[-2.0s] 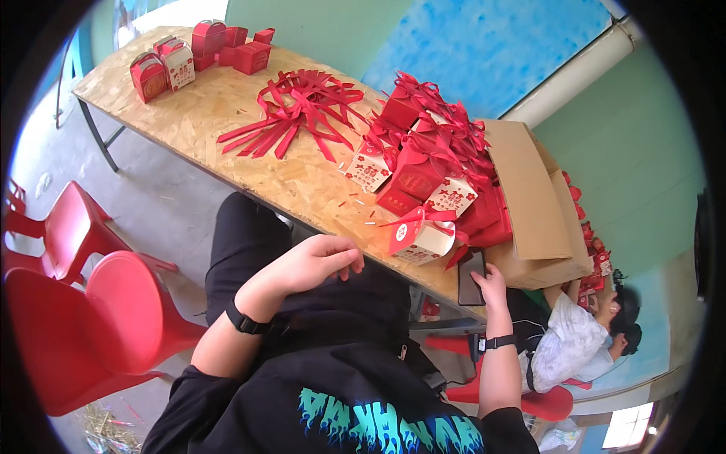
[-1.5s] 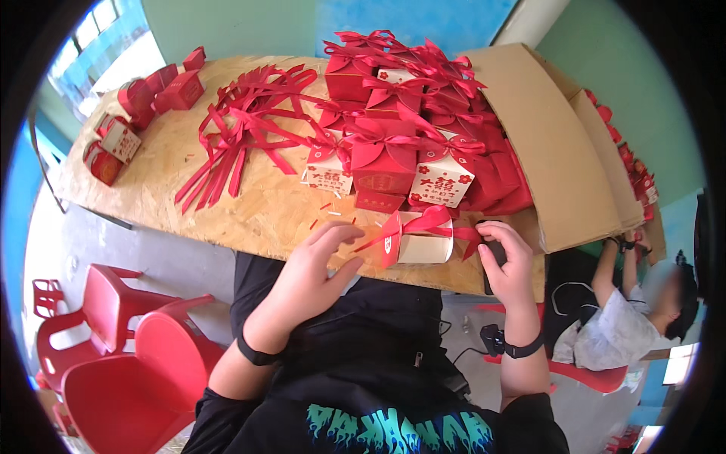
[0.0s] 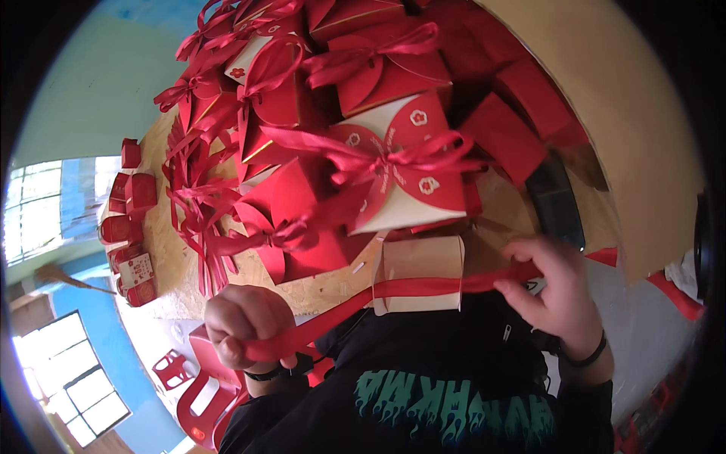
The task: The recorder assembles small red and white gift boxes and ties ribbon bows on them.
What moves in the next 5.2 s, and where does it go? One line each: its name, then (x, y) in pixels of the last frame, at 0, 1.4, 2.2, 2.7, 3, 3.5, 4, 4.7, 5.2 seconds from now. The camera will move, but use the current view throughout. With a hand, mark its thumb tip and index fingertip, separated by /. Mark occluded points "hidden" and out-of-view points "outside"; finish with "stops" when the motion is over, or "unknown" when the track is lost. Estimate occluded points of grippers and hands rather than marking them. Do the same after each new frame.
white and red floral gift box: (417, 274) (434, 272) (400, 271) (406, 268) (414, 255) (434, 266) (414, 263) (406, 262) (402, 269)
red satin ribbon: (408, 288) (435, 281) (408, 260) (419, 268) (453, 232) (437, 279) (369, 226) (425, 268) (410, 266)
left hand: (226, 351)/(239, 341) (371, 330)/(404, 270) (381, 265)/(391, 239) (405, 279)/(407, 234) (402, 268)/(373, 220) (422, 280)/(419, 225) (409, 280)/(424, 258) (404, 292)/(411, 283) (395, 280)/(387, 264)
right hand: (496, 286)/(507, 250) (488, 296)/(485, 280) (418, 277)/(437, 214) (425, 287)/(423, 223) (450, 279)/(459, 232) (432, 320)/(419, 312) (414, 312)/(403, 267) (436, 282)/(469, 233) (435, 286)/(441, 249)

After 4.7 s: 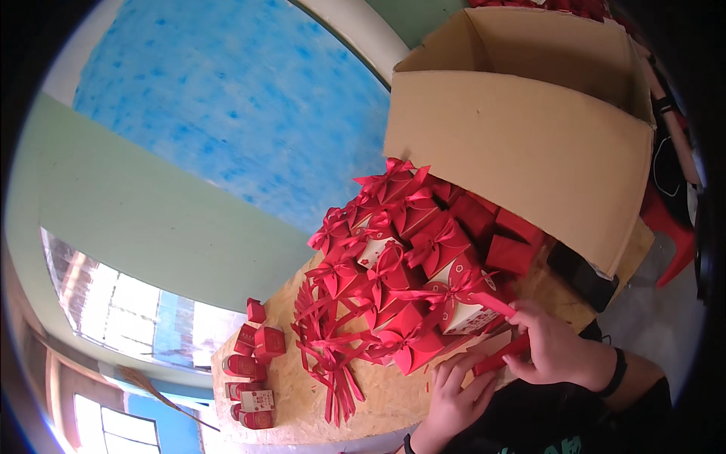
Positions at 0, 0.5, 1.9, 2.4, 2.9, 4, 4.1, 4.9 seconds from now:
white and red floral gift box: (485, 355) (484, 360) (504, 371) (492, 360) stops
red satin ribbon: (499, 355) (489, 357) (510, 374) (505, 357) (505, 358) (496, 358) (496, 357) (488, 366)
left hand: (492, 380)/(493, 368) (484, 373)/(473, 360) unknown
right hand: (506, 359)/(511, 316) (506, 361)/(499, 334) (522, 375)/(516, 359) (516, 359)/(505, 336) (519, 357)/(510, 324) (515, 355)/(504, 340) (516, 354)/(505, 340) (517, 373)/(515, 336)

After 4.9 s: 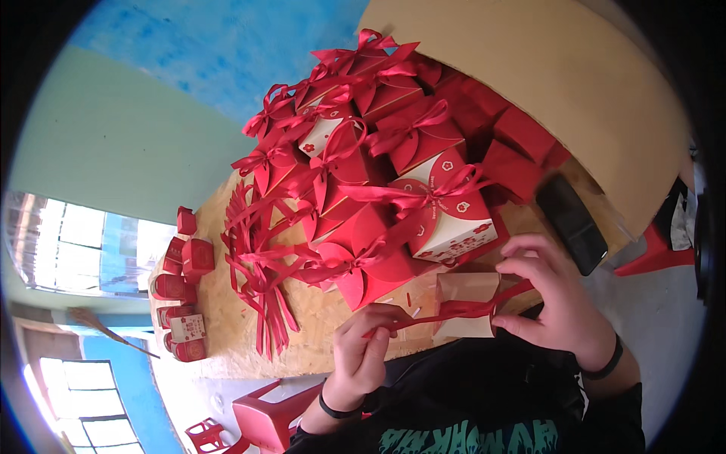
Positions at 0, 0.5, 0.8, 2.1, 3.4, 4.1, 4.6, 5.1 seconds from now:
red satin ribbon: (459, 310) (461, 320) (456, 315) (467, 305) (468, 305) (462, 313) (463, 323) (473, 325)
left hand: (383, 326)/(395, 322) (363, 328)/(376, 354) (344, 325)/(348, 351) (340, 321)/(340, 309) (399, 323)/(403, 328) (429, 304)/(431, 300) (443, 314)/(432, 319) (484, 335)/(467, 316)
right hand: (495, 326)/(500, 278) (496, 324)/(489, 283) (500, 323)/(488, 277) (527, 283)/(527, 265) (516, 313)/(491, 323) (487, 342)/(473, 330) (481, 342)/(469, 328) (479, 327)/(472, 323)

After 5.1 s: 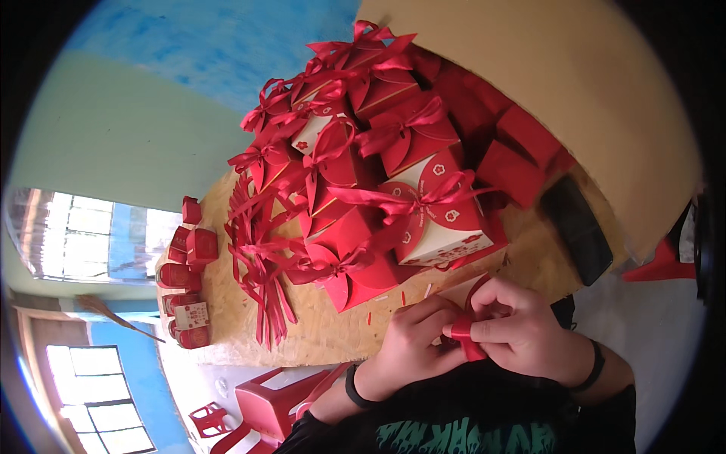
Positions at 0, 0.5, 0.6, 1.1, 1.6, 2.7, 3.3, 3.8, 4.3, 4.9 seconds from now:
white and red floral gift box: (465, 304) (473, 300) (475, 297) (470, 311) (473, 313) (476, 312) (474, 317) (483, 313) (474, 321) (384, 377)
red satin ribbon: (464, 330) (475, 326) (475, 321) (467, 327) (479, 332) (474, 323) (472, 322) (479, 317) (474, 324) (374, 384)
left hand: (475, 340)/(459, 320) (466, 333)/(467, 318) (469, 331)/(469, 319) (462, 344)/(456, 341) (478, 356)/(456, 342) (460, 333)/(438, 339) (456, 330)/(433, 338) (471, 339)/(446, 336) (456, 358)/(439, 347) (375, 409)/(339, 391)
right hand: (470, 333)/(462, 330) (478, 326)/(481, 321) (477, 325)/(480, 318) (474, 327)/(478, 315) (485, 349)/(498, 338) (490, 332)/(502, 327) (490, 329)/(508, 321) (500, 327)/(513, 319) (511, 337)/(510, 328) (484, 398)/(452, 362)

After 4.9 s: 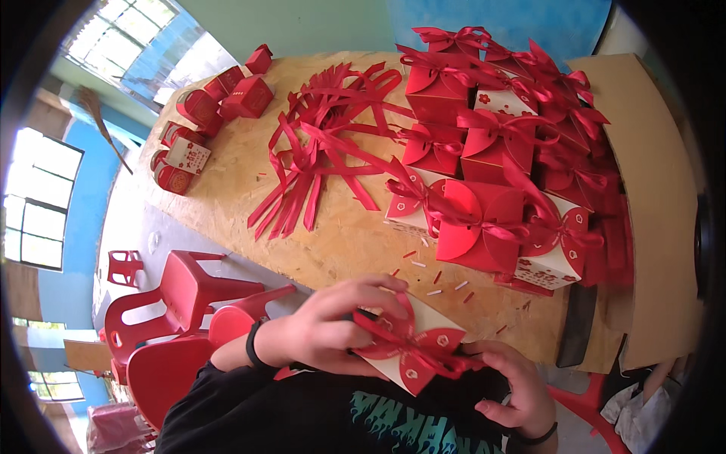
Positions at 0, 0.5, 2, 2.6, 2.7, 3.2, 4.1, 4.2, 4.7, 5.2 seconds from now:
white and red floral gift box: (411, 343) (334, 159) (432, 130) stops
red satin ribbon: (408, 346) (334, 128) (434, 108) stops
plain red gift box: (251, 96) (251, 96) (251, 96) (251, 96) (251, 96) (251, 96) (254, 96) (254, 96) (298, 171) (490, 340)
left hand: (385, 370)/(367, 335) (335, 182)/(289, 147) (409, 122)/(387, 69) (415, 124)/(398, 82) (407, 126)/(392, 82) (245, 137)/(226, 122) (258, 103)/(234, 97) (251, 102)/(231, 95) (276, 214)/(253, 145) (436, 348)/(470, 283)
right hand: (473, 404)/(474, 360) (485, 396)/(484, 366) (494, 382)/(492, 357) (498, 377)/(493, 356) (504, 374)/(496, 356) (511, 371)/(505, 352) (491, 381)/(493, 355) (483, 378)/(487, 352) (482, 377)/(486, 349) (500, 392)/(526, 362)

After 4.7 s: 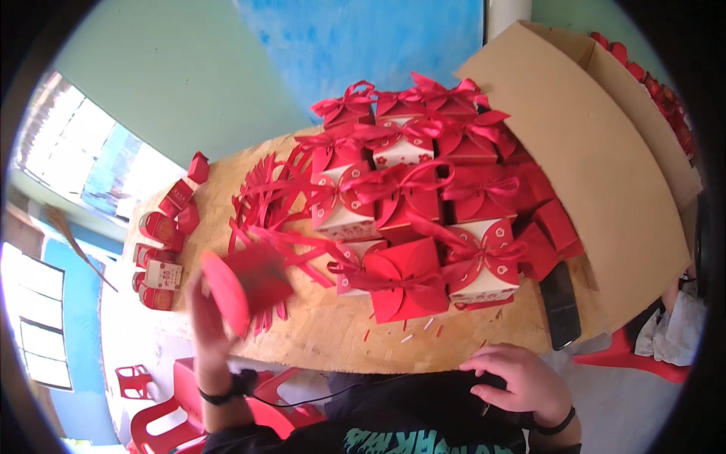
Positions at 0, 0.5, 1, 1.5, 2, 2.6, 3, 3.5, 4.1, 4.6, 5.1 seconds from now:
plain red gift box: (247, 284) (465, 362) (465, 345) (460, 346) (458, 344) (454, 350) (458, 354) stops
left hand: (245, 320)/(208, 266) (425, 383)/(430, 320) (440, 394)/(458, 371) (428, 375)/(442, 366) (424, 375)/(430, 361) (409, 361)/(424, 347) (425, 376)/(428, 347) (432, 370)/(433, 345) (316, 324)/(312, 306) (304, 325)/(302, 309) (321, 336)/(316, 322)
right hand: (472, 394)/(465, 370) (492, 402)/(502, 370) (484, 376)/(477, 365) (499, 363)/(488, 352) (496, 361)/(489, 350) (479, 371)/(478, 335) (471, 378)/(482, 326) (475, 383)/(494, 325) (484, 368)/(496, 327) (528, 385)/(537, 353) unknown

